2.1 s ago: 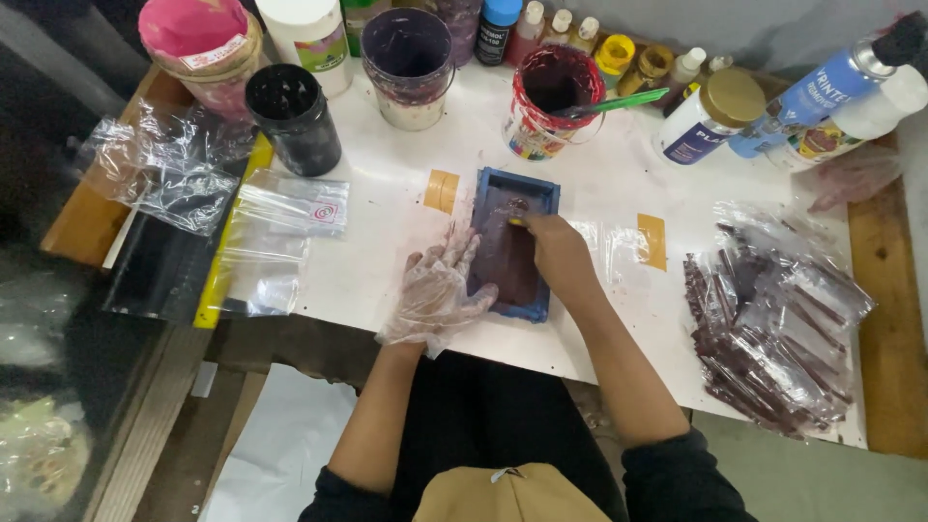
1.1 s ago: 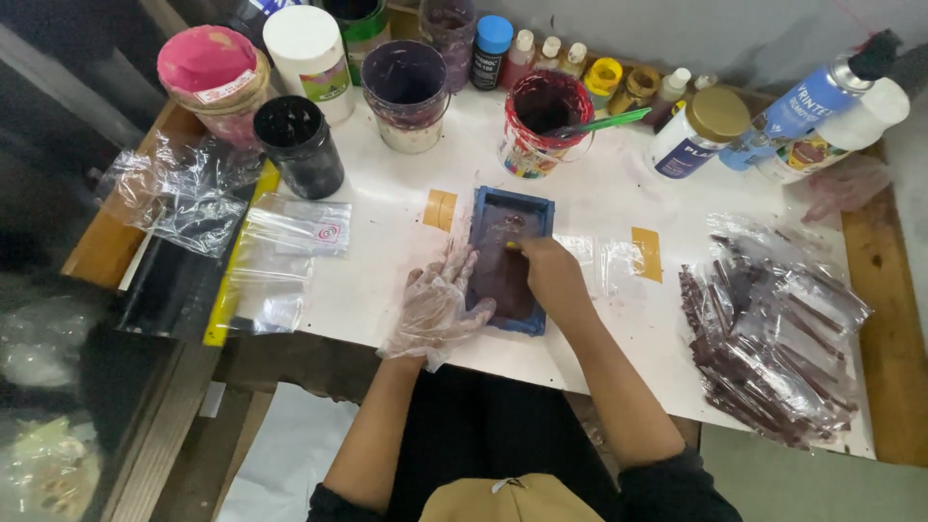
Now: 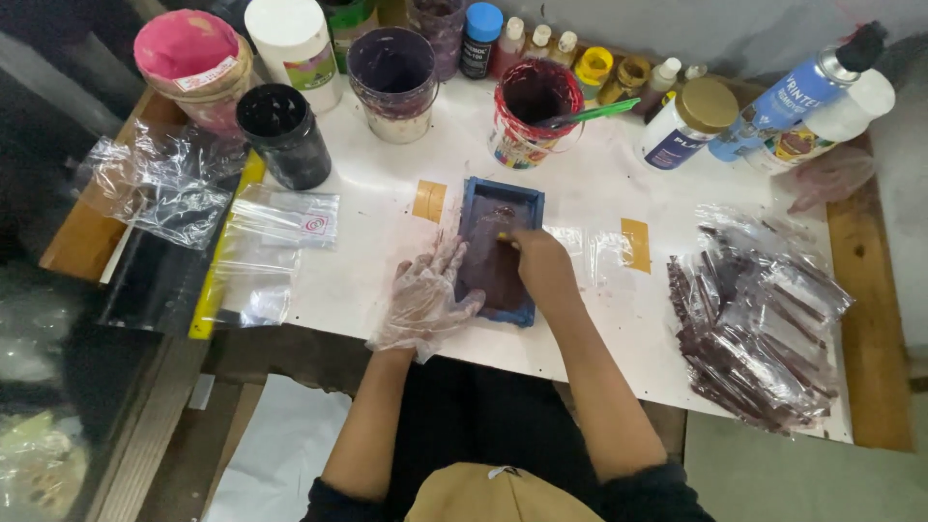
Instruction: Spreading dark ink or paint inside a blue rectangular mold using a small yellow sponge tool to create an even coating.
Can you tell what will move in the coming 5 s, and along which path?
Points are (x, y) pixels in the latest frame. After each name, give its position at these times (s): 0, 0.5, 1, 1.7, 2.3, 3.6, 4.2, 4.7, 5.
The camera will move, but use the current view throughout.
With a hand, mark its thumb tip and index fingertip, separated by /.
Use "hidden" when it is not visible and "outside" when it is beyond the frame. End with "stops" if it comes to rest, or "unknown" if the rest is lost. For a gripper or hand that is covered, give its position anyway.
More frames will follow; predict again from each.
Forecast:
small yellow squeegee: (505, 236) (498, 262) (500, 264) (503, 232) (503, 235) (502, 236) (502, 271) (501, 260) (504, 227)
right hand: (517, 240)/(511, 247) (513, 269)/(503, 267) (513, 271)/(508, 272) (515, 239)/(508, 236) (516, 244)/(506, 244) (516, 241)/(504, 239) (518, 277)/(505, 275) (516, 265)/(505, 265) (517, 233)/(505, 229)

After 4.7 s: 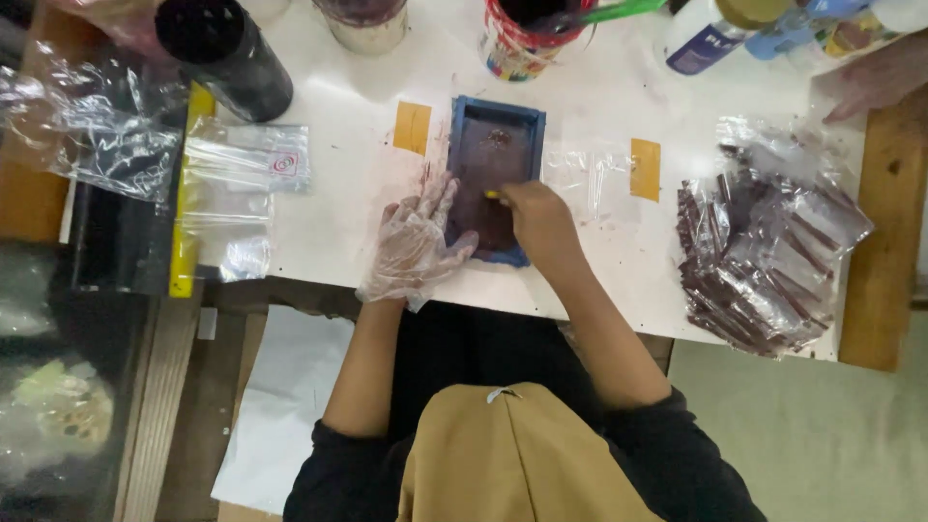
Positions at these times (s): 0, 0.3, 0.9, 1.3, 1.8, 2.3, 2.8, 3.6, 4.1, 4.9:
blue rectangular screen frame: (493, 180) (493, 180) (493, 180) (493, 180) (493, 180) (491, 179) (488, 176) (376, 189) (393, 196) (393, 190)
small yellow squeegee: (493, 194) (492, 155) (491, 180) (494, 185) (496, 245) (402, 295) stops
left hand: (469, 252)/(456, 180) (474, 235)/(453, 177) (473, 239)/(455, 177) (474, 243)/(457, 177) (456, 220)/(450, 178) (463, 210)/(450, 229) (457, 217)/(445, 232) (350, 258)/(342, 260) (364, 255)/(356, 260) (362, 266)/(356, 249)
right hand: (510, 199)/(498, 200) (510, 164)/(497, 158) (505, 189)/(499, 194) (511, 193)/(499, 191) (496, 252)/(499, 230) (542, 228)/(550, 194) (541, 216)/(546, 184) (520, 239)/(527, 204) (533, 284)/(538, 251) (452, 249)/(452, 205)

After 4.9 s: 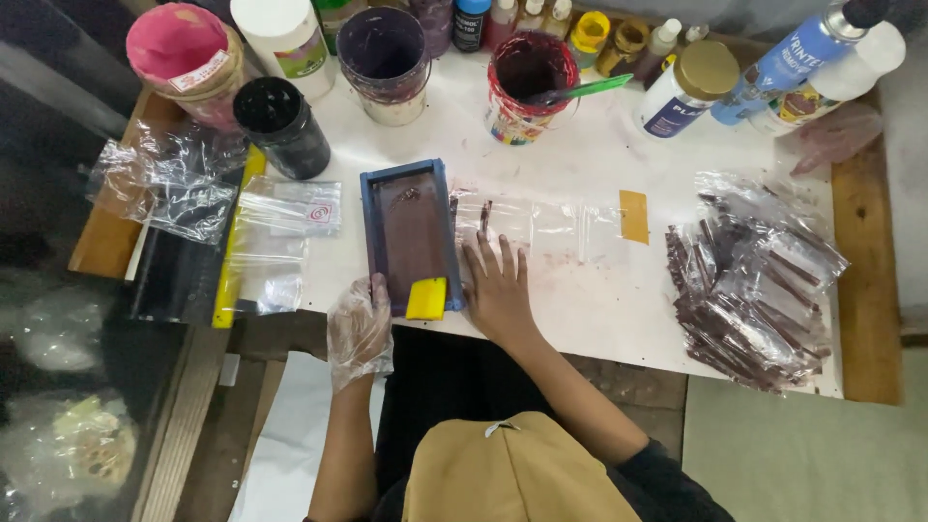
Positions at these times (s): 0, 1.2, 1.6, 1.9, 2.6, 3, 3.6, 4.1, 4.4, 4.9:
blue rectangular screen frame: (410, 236) (390, 245) (392, 246) (399, 247) (471, 220) (479, 222) stops
small yellow squeegee: (426, 299) (426, 299) (426, 299) (426, 299) (426, 299) (426, 299) (426, 299) (498, 271) (492, 258) (488, 182)
left hand: (381, 300)/(377, 286) (365, 297)/(361, 305) (365, 298)/(362, 304) (370, 296)/(367, 302) (444, 250)/(430, 265) (451, 254)/(437, 268) (456, 251)/(441, 271) (462, 260)/(440, 232) (466, 276)/(451, 226) (477, 277)/(451, 224)
right hand: (463, 285)/(462, 245) (454, 256)/(462, 219) (471, 241)/(473, 199) (485, 223)/(477, 181) (530, 251)/(529, 220) (543, 250)/(536, 222) (542, 248)/(535, 225) (490, 311)/(496, 270) (496, 278)/(493, 263) (497, 190)/(500, 184)

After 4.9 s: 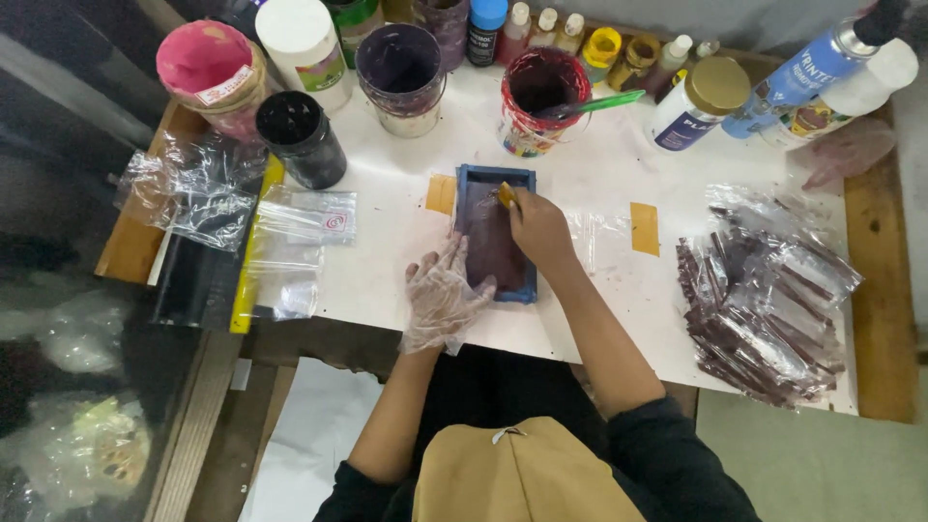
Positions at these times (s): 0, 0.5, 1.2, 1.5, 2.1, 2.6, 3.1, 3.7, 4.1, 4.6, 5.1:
small yellow squeegee: (506, 196) (512, 205) (496, 223) (498, 232) (498, 244) (496, 251) (495, 214) (499, 209) (500, 272) (496, 228) (498, 199)
right hand: (511, 202)/(514, 196) (521, 199)/(517, 194) (509, 232)/(501, 223) (514, 237)/(504, 235) (511, 246)/(503, 242) (512, 257)/(502, 255) (507, 222)/(501, 219) (514, 217)/(506, 217) (515, 275)/(506, 272) (512, 231)/(504, 232) (507, 200)/(502, 201)

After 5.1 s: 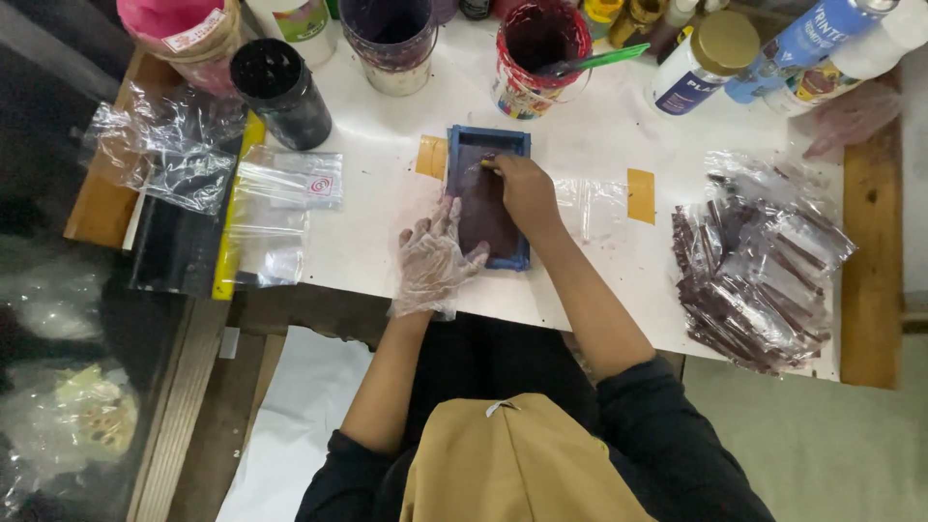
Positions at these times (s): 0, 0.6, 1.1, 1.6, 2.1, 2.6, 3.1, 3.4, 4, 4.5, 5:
blue rectangular screen frame: (487, 197) (487, 197) (487, 197) (487, 197) (487, 197) (487, 197) (487, 197) (487, 198) (485, 200) (458, 191) (365, 223)
small yellow squeegee: (489, 164) (490, 173) (483, 202) (479, 242) (483, 192) (492, 174) (489, 238) (493, 261) (359, 319) stops
left hand: (481, 259)/(456, 198) (481, 258)/(458, 198) (481, 257)/(456, 197) (481, 256)/(456, 199) (481, 257)/(456, 196) (484, 257)/(458, 198) (485, 256)/(457, 198) (450, 225)/(434, 216) (455, 248)/(451, 235) (422, 226)/(418, 242) (343, 272)/(341, 288)
right hand: (498, 165)/(493, 167) (500, 177)/(497, 177) (502, 206)/(494, 205) (492, 245)/(486, 244) (496, 198)/(491, 197) (504, 175)/(498, 178) (503, 239)/(497, 229) (487, 271)/(490, 251) (544, 234)/(549, 205) (544, 236)/(550, 207) (554, 236)/(560, 205)

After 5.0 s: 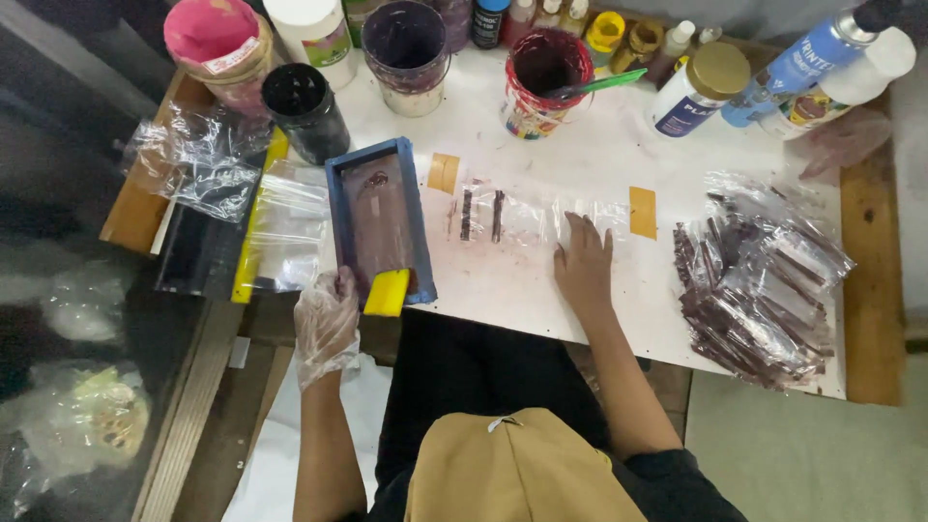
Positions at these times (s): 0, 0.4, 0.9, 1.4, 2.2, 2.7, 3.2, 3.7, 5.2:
blue rectangular screen frame: (380, 226) (368, 232) (371, 236) (390, 236) (405, 238) (515, 227) (526, 226) stops
small yellow squeegee: (387, 291) (387, 291) (387, 291) (387, 291) (387, 291) (387, 291) (387, 291) (387, 291) (554, 255)
left hand: (358, 272)/(355, 290) (341, 281)/(341, 295) (343, 284)/(345, 300) (359, 279)/(360, 295) (375, 281)/(373, 294) (475, 272)/(472, 258) (488, 274)/(488, 259) (499, 270)/(492, 268) (496, 271)/(495, 230)
right hand: (559, 246)/(565, 216) (478, 267)/(477, 238) (462, 264)/(462, 234) (461, 241)/(456, 234) (490, 245)/(494, 223) (610, 253)/(615, 235) (589, 251)/(584, 229) (594, 249)/(599, 222) (522, 290)/(522, 269)

